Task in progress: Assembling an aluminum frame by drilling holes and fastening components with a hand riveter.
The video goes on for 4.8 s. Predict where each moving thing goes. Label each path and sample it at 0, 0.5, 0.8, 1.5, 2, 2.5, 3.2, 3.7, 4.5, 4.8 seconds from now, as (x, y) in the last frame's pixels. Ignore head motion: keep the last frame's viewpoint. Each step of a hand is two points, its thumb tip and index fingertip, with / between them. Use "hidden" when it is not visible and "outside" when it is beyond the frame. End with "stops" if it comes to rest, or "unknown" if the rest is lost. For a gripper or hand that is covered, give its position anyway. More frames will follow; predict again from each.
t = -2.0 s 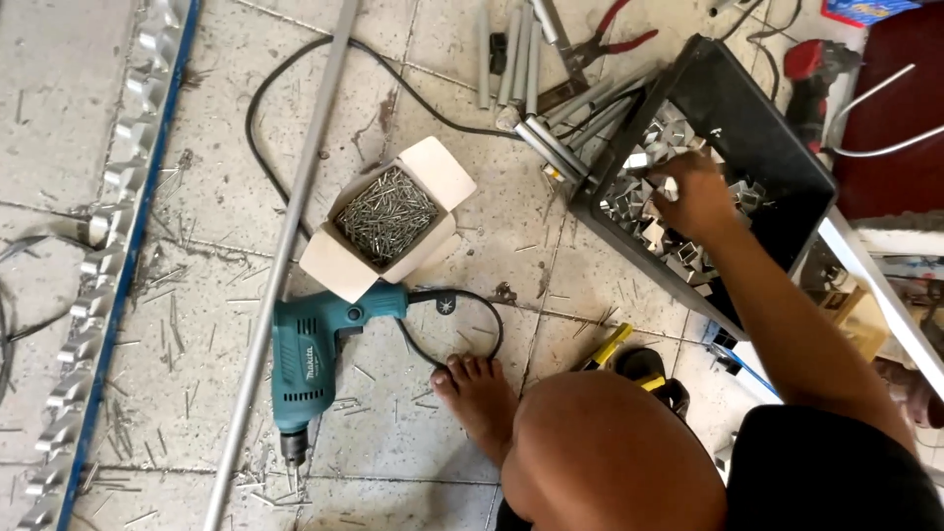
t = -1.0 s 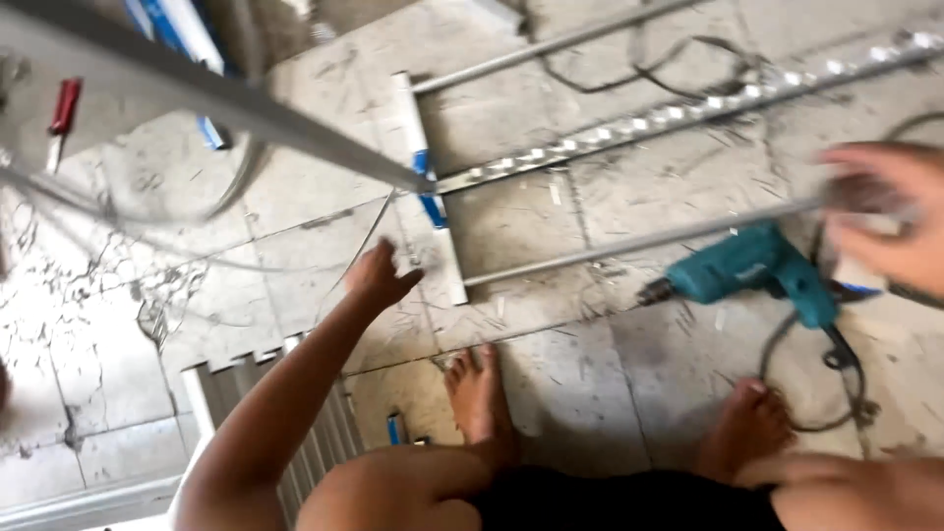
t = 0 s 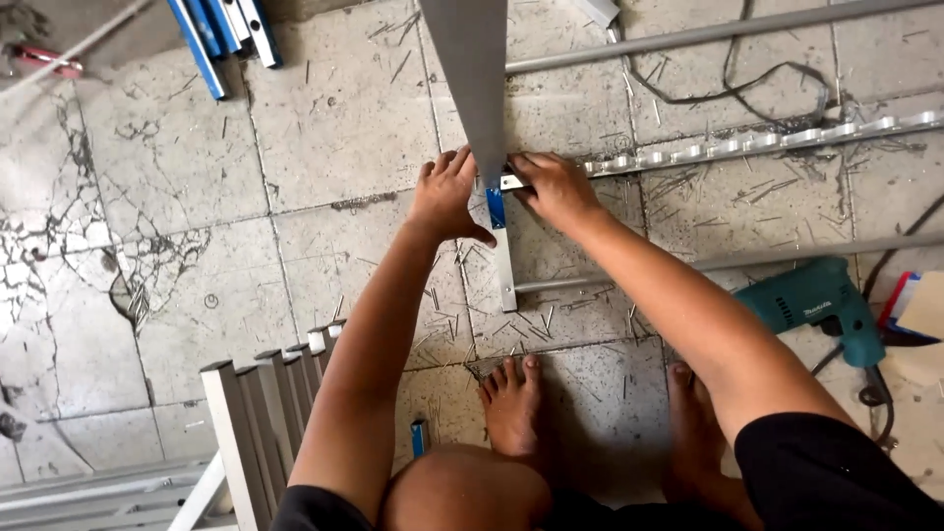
teal Makita corded drill: (808, 298) (808, 298) (808, 298) (808, 298) (808, 298) hidden hidden (775, 279) (787, 320) (787, 247)
small aluminum angle bracket: (510, 181) (502, 180) (501, 180) (509, 174) (494, 169) hidden hidden hidden (513, 180) (506, 182)
left hand: (495, 242)/(479, 150) (491, 242)/(475, 152) (490, 240)/(474, 150) (501, 240)/(470, 168) (487, 241)/(453, 211) (403, 297)/(352, 263) (492, 263)/(421, 230) (496, 263)/(454, 195) (528, 173)/(497, 181) (519, 173)/(490, 186)
right hand: (517, 188)/(511, 159) (507, 186)/(503, 164) (507, 183)/(502, 165) (509, 177)/(497, 154) (499, 179)/(490, 161) (489, 202)/(484, 192) (488, 204)/(477, 193) (802, 266)/(825, 265) (810, 354)/(792, 321) (818, 300)/(815, 244)

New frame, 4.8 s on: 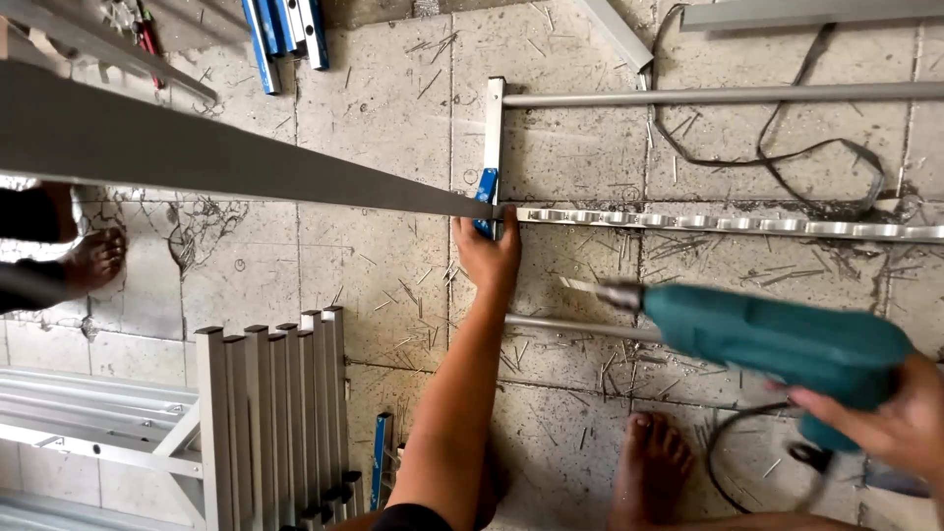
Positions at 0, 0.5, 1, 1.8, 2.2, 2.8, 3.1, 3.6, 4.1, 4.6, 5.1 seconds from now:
teal Makita corded drill: (782, 347) (620, 250) (617, 240) (611, 223) (612, 226) (614, 235) (615, 235) (618, 237) (618, 237) stops
right hand: (806, 412)/(823, 349) (647, 310)/(648, 235) (644, 296)/(646, 229) (637, 272)/(639, 206) (634, 276)/(639, 214) (632, 285)/(640, 225) (631, 287)/(640, 228) (631, 287)/(644, 234) (631, 288)/(644, 235) stops

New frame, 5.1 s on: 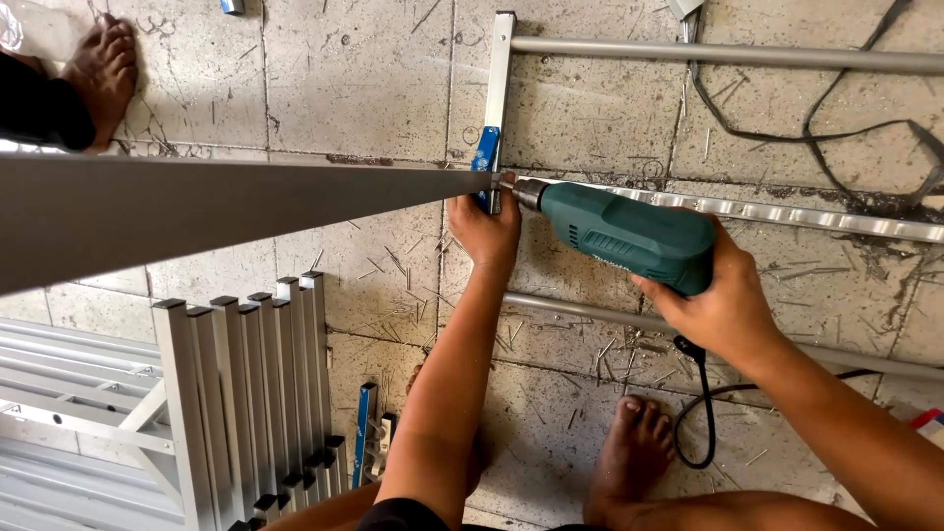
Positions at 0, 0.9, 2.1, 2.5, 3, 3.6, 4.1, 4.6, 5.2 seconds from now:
teal Makita corded drill: (631, 236) (667, 244) (654, 248) (642, 247) stops
left hand: (510, 180)/(492, 185) (510, 169)/(494, 180) (510, 175)/(491, 177) (513, 175)/(491, 179) (510, 178)/(490, 180) (505, 184)/(490, 180) (511, 178)/(481, 160) (513, 177)/(500, 182) (515, 175)/(503, 181)
right hand: (640, 283)/(665, 230) (665, 290)/(693, 237) (659, 296)/(682, 239) (647, 297)/(667, 236) (646, 297)/(667, 236) (647, 295)/(668, 236) (652, 287)/(672, 231) (653, 285)/(679, 227) (644, 284)/(675, 232)

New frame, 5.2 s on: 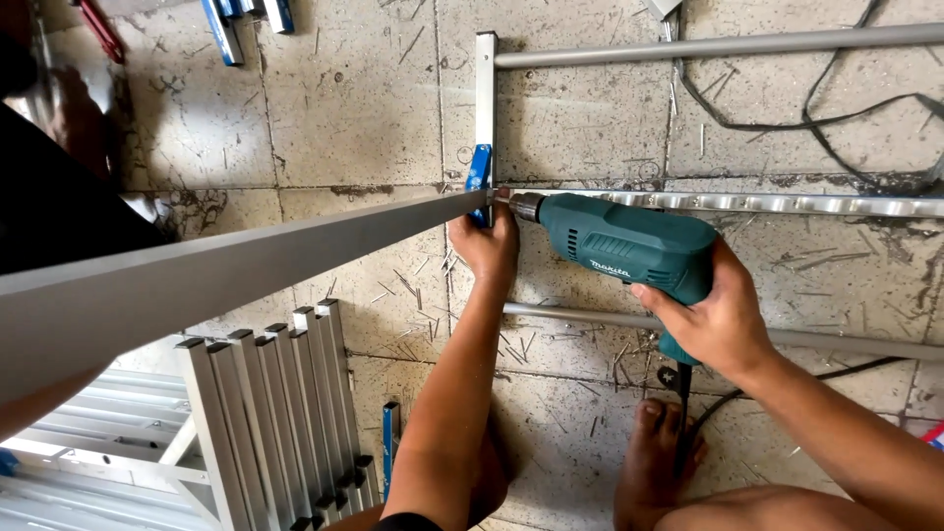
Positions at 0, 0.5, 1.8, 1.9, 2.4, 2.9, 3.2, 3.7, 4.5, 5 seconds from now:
teal Makita corded drill: (634, 248) (623, 239) (614, 237) (613, 242) (612, 237) (604, 237) (603, 236) (599, 233) stops
right hand: (638, 291)/(665, 238) (629, 282)/(653, 226) (628, 274)/(638, 212) (627, 270)/(637, 212) (630, 267)/(634, 207) (628, 263)/(627, 205) (627, 262)/(626, 204) (621, 263)/(619, 205) stops

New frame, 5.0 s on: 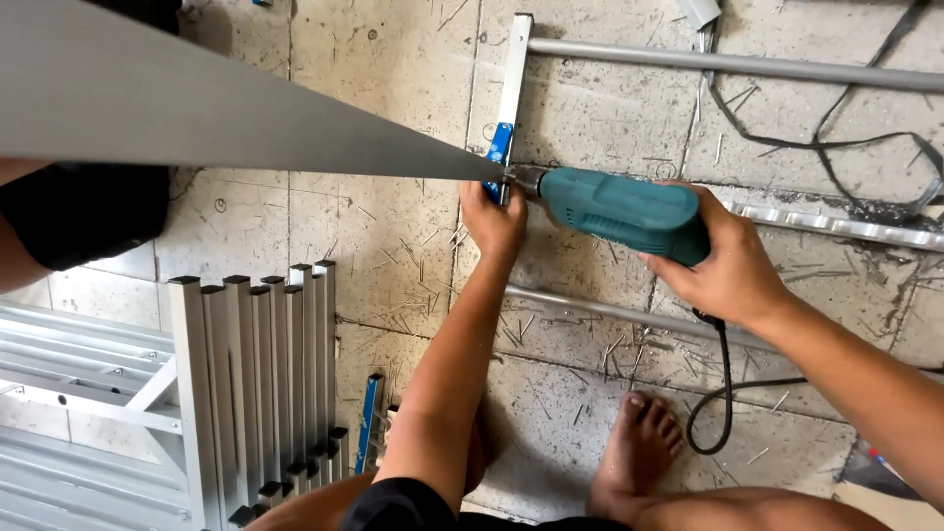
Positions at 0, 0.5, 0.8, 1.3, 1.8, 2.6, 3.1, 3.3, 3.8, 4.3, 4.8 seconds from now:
teal Makita corded drill: (625, 214) (649, 222) (656, 227) (648, 228) (650, 212) (653, 208) (639, 209) (638, 206) (630, 200) (612, 189) (610, 190)
left hand: (516, 184)/(500, 174) (516, 172)/(501, 175) (518, 164)/(504, 174) stops
right hand: (645, 252)/(653, 186) (682, 271)/(682, 193) (688, 277)/(690, 201) (679, 275)/(680, 201) (680, 249)/(677, 179) (690, 247)/(675, 172) (688, 242)/(657, 174) (690, 244)/(655, 176) (686, 229)/(647, 166) (683, 217)/(620, 152) (681, 218)/(619, 154)

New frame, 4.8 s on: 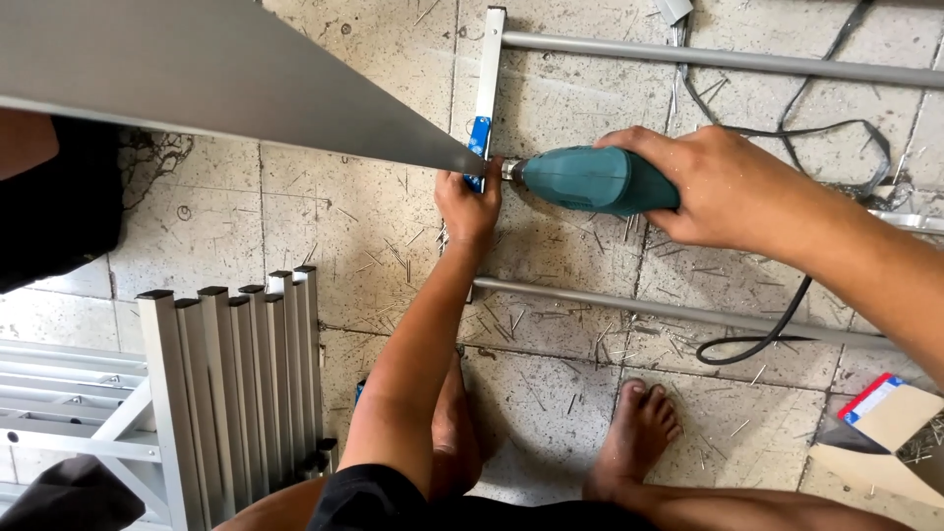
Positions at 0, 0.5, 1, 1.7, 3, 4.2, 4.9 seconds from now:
right hand: (661, 205)/(601, 143) (663, 222)/(606, 160) (653, 220)/(604, 160) (651, 219)/(599, 162) (649, 219)/(599, 162) (652, 225)/(594, 166) (650, 225)/(587, 163)

